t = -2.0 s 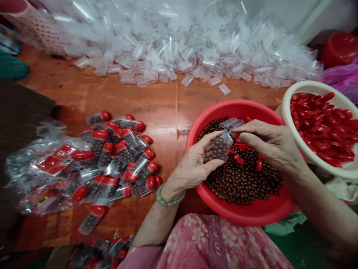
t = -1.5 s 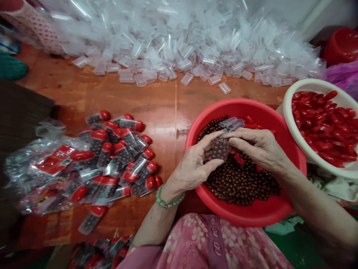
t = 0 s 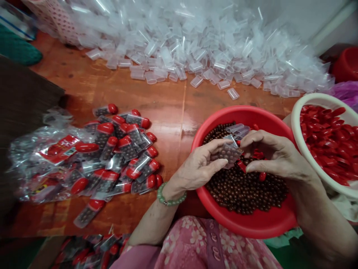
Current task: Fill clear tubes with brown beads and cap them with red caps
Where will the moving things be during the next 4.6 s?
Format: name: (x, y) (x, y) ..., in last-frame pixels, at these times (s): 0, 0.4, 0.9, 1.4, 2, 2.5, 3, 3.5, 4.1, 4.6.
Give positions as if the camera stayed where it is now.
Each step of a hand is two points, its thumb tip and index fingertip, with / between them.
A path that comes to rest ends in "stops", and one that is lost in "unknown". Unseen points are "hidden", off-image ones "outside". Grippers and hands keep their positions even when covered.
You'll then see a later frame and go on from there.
clear tube with brown beads: (228, 153) (223, 150) (219, 150) (221, 153) (219, 150) (224, 153) (223, 154) (223, 151) (222, 154) (224, 154)
red cap: hidden hidden hidden hidden (238, 162) (237, 148) (240, 157) (231, 135) (223, 140) (224, 140)
left hand: (232, 163)/(238, 143) (232, 155)/(235, 147) (233, 155)/(235, 152) (231, 154)/(235, 141) (230, 157)/(227, 129) (232, 160)/(235, 153) (231, 159)/(236, 153) (231, 158)/(237, 151) (229, 155)/(232, 152) (229, 156)/(233, 152)
right hand: (243, 170)/(242, 151) (233, 171)/(225, 142) (229, 183)/(216, 141) (251, 160)/(243, 140) (239, 166)/(240, 164) (240, 157)/(233, 147) (235, 163)/(229, 151) (230, 141)/(229, 125) (213, 171)/(219, 129) (216, 161)/(218, 133)

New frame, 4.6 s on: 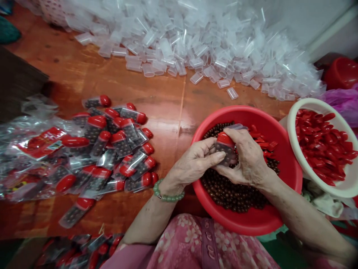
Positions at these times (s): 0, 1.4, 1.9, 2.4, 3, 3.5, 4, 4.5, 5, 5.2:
clear tube with brown beads: (225, 153) (223, 156) (220, 160) (219, 160) (217, 161) (221, 161) (219, 159) (218, 159) (217, 158) (193, 166)
red cap: (225, 139) (223, 142) (220, 146) (223, 150) (221, 148) (222, 145) (220, 145) (220, 144) (215, 143) (199, 151)
left hand: (231, 156)/(234, 151) (234, 159)/(234, 155) (223, 158)/(234, 154) (229, 163)/(237, 160) (226, 157)/(236, 156) (229, 157)/(236, 160) (232, 159)/(238, 156) (225, 155)/(235, 152) (225, 147)/(236, 148) (191, 137)/(210, 153)
right hand: (216, 160)/(220, 132) (209, 167)/(218, 135) (207, 179)/(216, 137) (227, 156)/(223, 145) (220, 170)/(215, 141) (211, 167)/(218, 135) (214, 162)/(216, 135) (206, 168)/(217, 135) (211, 167)/(216, 136) (217, 172)/(221, 143)

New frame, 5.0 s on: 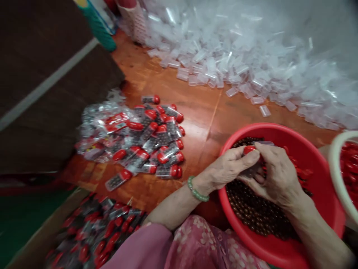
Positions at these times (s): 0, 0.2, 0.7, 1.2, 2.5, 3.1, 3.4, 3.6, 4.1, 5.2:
clear tube with brown beads: (250, 165) (229, 165) (201, 159) (164, 143) hidden hidden hidden hidden hidden hidden
red cap: (250, 151) (237, 154) (204, 149) (166, 136) hidden hidden hidden hidden hidden hidden
clear tube with brown beads: (254, 155) (254, 155) (254, 155) (254, 155) (245, 191) (236, 200) (243, 196) (252, 186) (253, 178) (259, 172)
left hand: (265, 155)/(270, 161) (236, 140)/(244, 158) (202, 137)/(215, 148) (176, 130)/(177, 127) (234, 166)/(243, 163) (237, 168)/(244, 163) (237, 168)/(243, 163) (254, 195)/(257, 170) (262, 184)/(266, 170) (267, 181)/(268, 171)
right hand: (237, 174)/(255, 145) (243, 180)/(260, 151) (240, 173)/(241, 154) (276, 151)/(272, 140) (257, 189)/(239, 185) (245, 197)/(241, 202) (239, 199)/(236, 201) (244, 192)/(242, 192) (258, 183)/(253, 179) (288, 178)/(284, 163)

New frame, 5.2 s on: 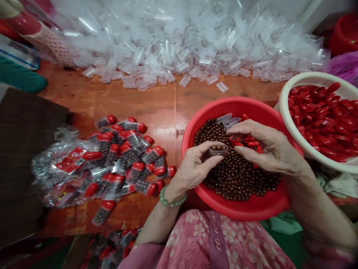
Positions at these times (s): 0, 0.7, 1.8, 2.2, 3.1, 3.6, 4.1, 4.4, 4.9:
clear tube with brown beads: (218, 151) (220, 143) (212, 143) (210, 142) (216, 147) (214, 145) (214, 145) (213, 144) (211, 142)
red cap: hidden hidden (230, 139) (230, 142) (225, 130) (221, 133) (224, 138) (228, 137) (224, 132)
left hand: (223, 158)/(225, 147) (229, 153)/(226, 142) (227, 151)/(223, 139) (226, 149)/(223, 138) (225, 155)/(230, 143) (226, 151)/(228, 144) (223, 150)/(228, 146) (221, 148)/(227, 143) (221, 146)/(225, 141)
right hand: (236, 148)/(226, 136) (260, 160)/(252, 162) (236, 134)/(247, 122) (235, 146)/(227, 138) (226, 130)/(221, 123) (223, 135)/(215, 129) (228, 139)/(220, 135) (236, 141)/(224, 135) (230, 136)/(219, 129)

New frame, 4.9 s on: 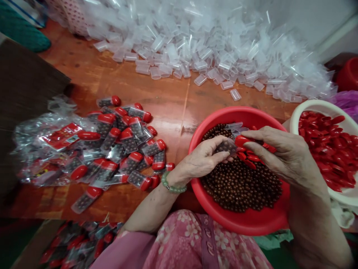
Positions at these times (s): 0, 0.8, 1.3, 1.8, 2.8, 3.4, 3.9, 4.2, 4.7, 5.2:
clear tube with brown beads: (227, 149) (229, 148) (229, 144) (228, 143) (223, 141) (226, 144) (236, 144) (240, 143) (221, 146) hidden
red cap: (242, 141) (245, 147) (246, 135) (239, 131) (233, 131) (229, 133) (241, 135) (247, 136) (225, 136) hidden
left hand: (234, 154)/(238, 150) (233, 154)/(236, 149) (233, 153)/(237, 138) (231, 153)/(236, 135) (230, 146)/(235, 135) (236, 149)/(238, 143) (229, 137)/(229, 132) (237, 150)/(232, 134) (235, 151)/(235, 148) unknown
right hand: (247, 147)/(238, 137) (251, 157)/(240, 149) (251, 137)/(247, 127) (241, 134)/(240, 124) (232, 141)/(236, 127) (220, 151)/(229, 126) unknown

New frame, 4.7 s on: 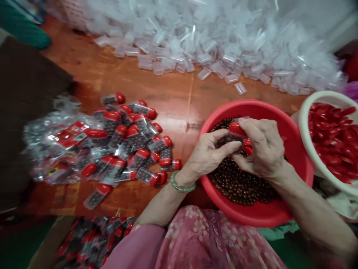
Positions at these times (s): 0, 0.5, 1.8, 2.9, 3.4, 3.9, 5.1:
clear tube with brown beads: (232, 140) hidden (131, 151) stops
red cap: (237, 129) hidden (126, 143) stops
clear tube with brown beads: hidden (247, 131) (242, 133) (240, 150) (242, 153) (242, 151) (244, 157)
right hand: (230, 147)/(230, 120) (250, 145)/(248, 145) (243, 137)/(235, 129) (237, 165)/(223, 144) (246, 167)/(229, 146) (248, 162)/(242, 151) (260, 168)/(253, 156)

